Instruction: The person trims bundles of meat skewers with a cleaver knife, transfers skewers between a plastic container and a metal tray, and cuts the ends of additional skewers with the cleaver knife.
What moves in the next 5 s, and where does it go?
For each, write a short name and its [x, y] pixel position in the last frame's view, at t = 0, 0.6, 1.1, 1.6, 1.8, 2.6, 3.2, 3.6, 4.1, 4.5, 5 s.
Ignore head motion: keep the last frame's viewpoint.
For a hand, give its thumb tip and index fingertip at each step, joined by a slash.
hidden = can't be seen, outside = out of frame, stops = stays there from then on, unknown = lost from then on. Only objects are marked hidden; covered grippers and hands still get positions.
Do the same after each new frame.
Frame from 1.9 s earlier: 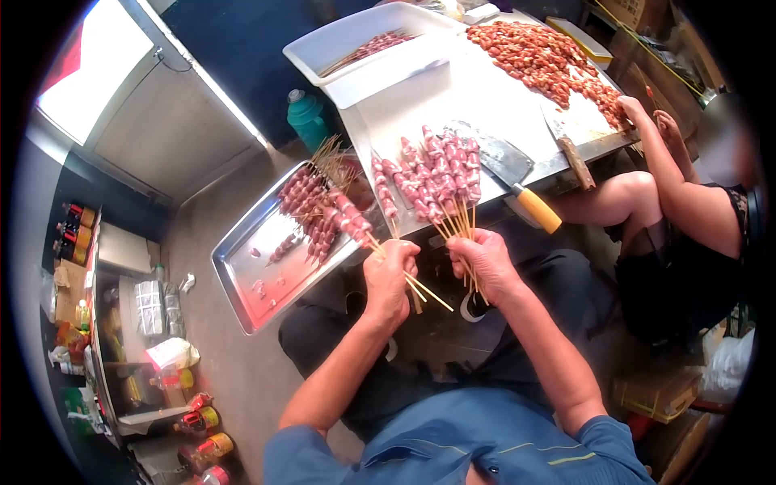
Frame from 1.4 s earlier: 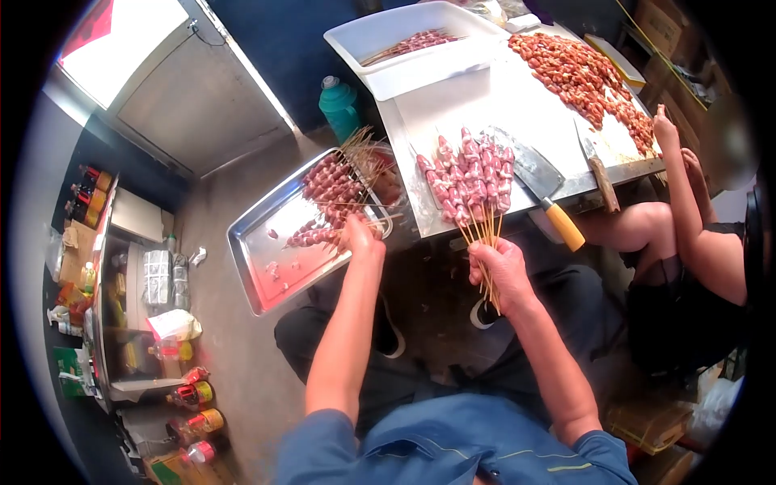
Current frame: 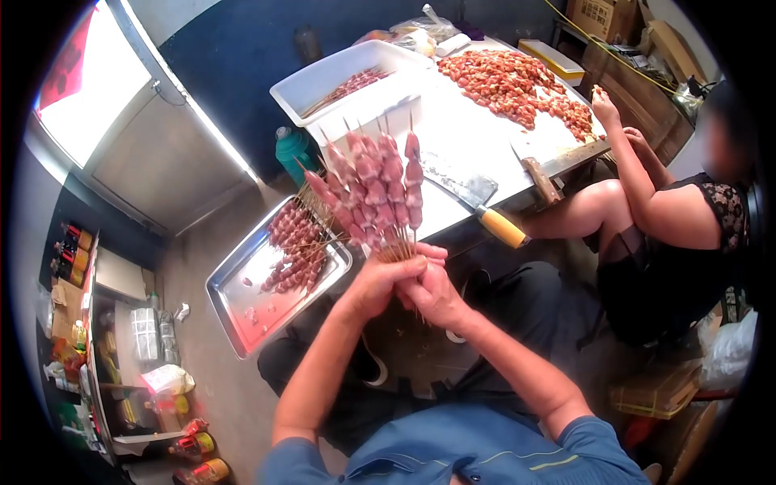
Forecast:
large bundle of meat skewers: [376, 200] [375, 158] [368, 147] [387, 217] [394, 216] [395, 204] [400, 203] [403, 205] [395, 209] stops
cleaver with yellow handle: [470, 199] [470, 199] [470, 199] [470, 199] [470, 199] [470, 199] [497, 191] [506, 193] [464, 213] stops
left hand: [423, 263]/[435, 257] [410, 196]/[411, 198] [412, 196]/[416, 211] [417, 238]/[413, 271] [416, 244]/[421, 273] [416, 243]/[429, 251] [415, 238]/[436, 245] [416, 236]/[437, 244] [406, 248]/[423, 251] [421, 244]/[424, 249] [428, 246]/[430, 249]
right hand: [400, 273]/[403, 286] [382, 211]/[376, 196] [387, 226]/[382, 219] [401, 294]/[399, 301] [402, 295]/[401, 305] [492, 241]/[496, 228] [517, 232]/[516, 210] [518, 251]/[525, 226] [494, 271]/[496, 243] stops

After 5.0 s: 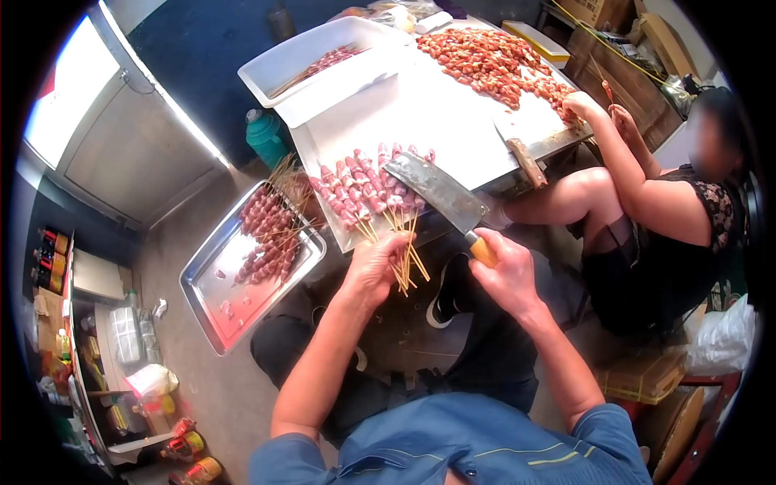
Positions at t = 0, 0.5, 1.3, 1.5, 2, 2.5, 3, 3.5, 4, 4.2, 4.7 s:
large bundle of meat skewers: [370, 193] [374, 192] [377, 190] [383, 186] [383, 183] [383, 182] [388, 182] stops
cleaver with yellow handle: [444, 200] [449, 200] [450, 196] [465, 191] [456, 150] [460, 127] [479, 142] [496, 155] [504, 186] [465, 121] [473, 147]
left hand: [408, 233]/[410, 236] [402, 232]/[408, 235] [407, 232]/[420, 234] [411, 231]/[424, 233] [417, 227]/[427, 229] [416, 227]/[424, 229] [414, 232]/[423, 233] [412, 235]/[421, 238] stops
right hand: [477, 260]/[480, 232] [480, 259]/[483, 233] [479, 259]/[483, 230] [485, 245]/[485, 221] [488, 187]/[484, 189] [503, 166]/[498, 173] [522, 179]/[512, 175] [542, 191]/[529, 186] [552, 221]/[537, 212] [513, 162]/[508, 168] [528, 184]/[518, 191]

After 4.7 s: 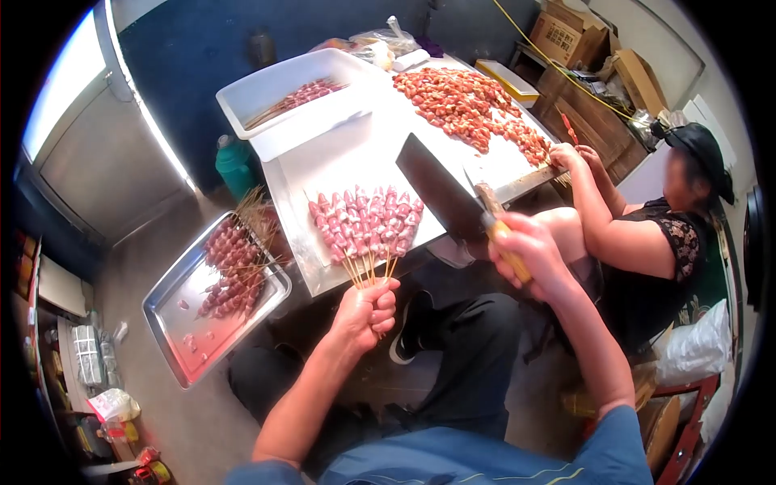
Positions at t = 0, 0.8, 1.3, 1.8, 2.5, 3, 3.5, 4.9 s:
cleaver with yellow handle: [449, 198] [403, 192] [415, 188] [454, 248] [445, 225] [447, 221] [377, 200] [394, 215]
right hand: [500, 234]/[489, 240] [452, 211]/[451, 223] [467, 216]/[466, 236] [514, 269]/[498, 266] [506, 244]/[496, 251] [499, 227]/[498, 244] [427, 211]/[433, 225] [446, 226]/[453, 242]

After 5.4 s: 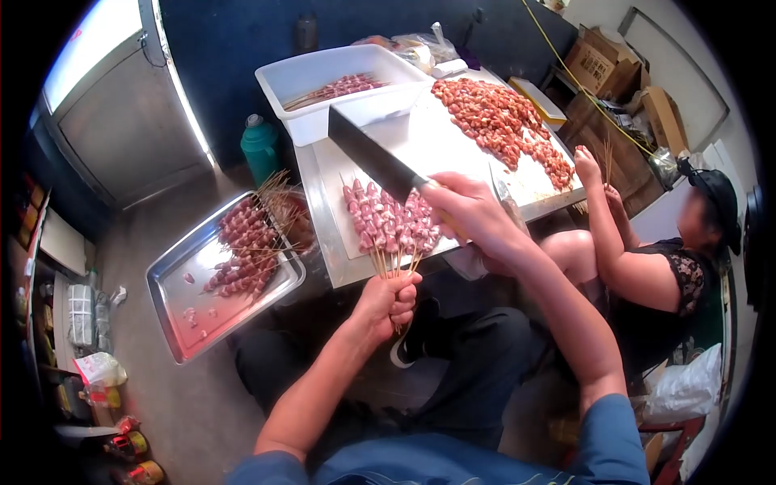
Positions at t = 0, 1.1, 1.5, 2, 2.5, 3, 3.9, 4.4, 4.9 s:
cleaver with yellow handle: [384, 164] [457, 235] [394, 199] [382, 175] [444, 213] [461, 252] [446, 212] [467, 258] [457, 254]
right hand: [435, 197]/[434, 213] [513, 254]/[508, 264] [445, 220]/[452, 236] [447, 204]/[446, 223] [502, 233]/[493, 244] [519, 270]/[513, 279] [509, 241]/[496, 247] [529, 279]/[514, 274] [516, 275]/[504, 277]

